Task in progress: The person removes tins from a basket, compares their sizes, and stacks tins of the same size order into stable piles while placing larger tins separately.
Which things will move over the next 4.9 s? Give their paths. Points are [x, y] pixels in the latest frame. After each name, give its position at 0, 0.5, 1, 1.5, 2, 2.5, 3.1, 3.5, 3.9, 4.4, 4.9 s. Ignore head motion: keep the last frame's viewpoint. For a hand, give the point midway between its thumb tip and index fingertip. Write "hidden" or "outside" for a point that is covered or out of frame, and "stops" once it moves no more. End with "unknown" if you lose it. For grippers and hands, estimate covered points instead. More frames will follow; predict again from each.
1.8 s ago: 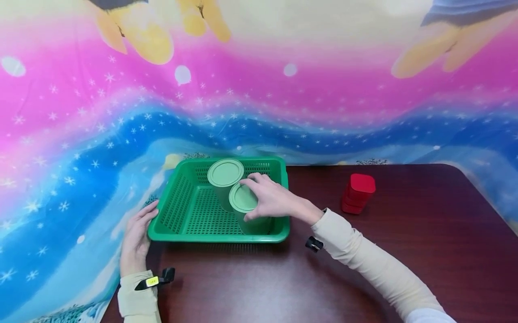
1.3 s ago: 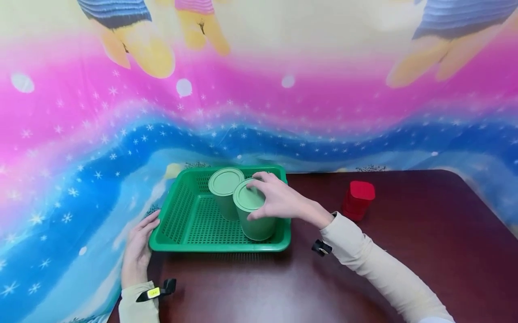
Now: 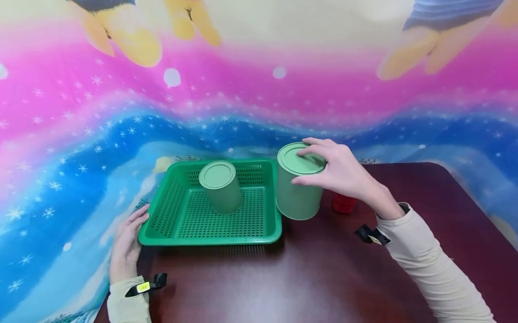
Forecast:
large green cylindrical tin: [299, 182] [329, 175] [367, 166] [395, 156] [407, 164] [408, 179] [402, 186] stops
right hand: [297, 169] [332, 155] [378, 133] [410, 125] [420, 131] [411, 151] [405, 165] [404, 170] [398, 146] [334, 128] [273, 127]

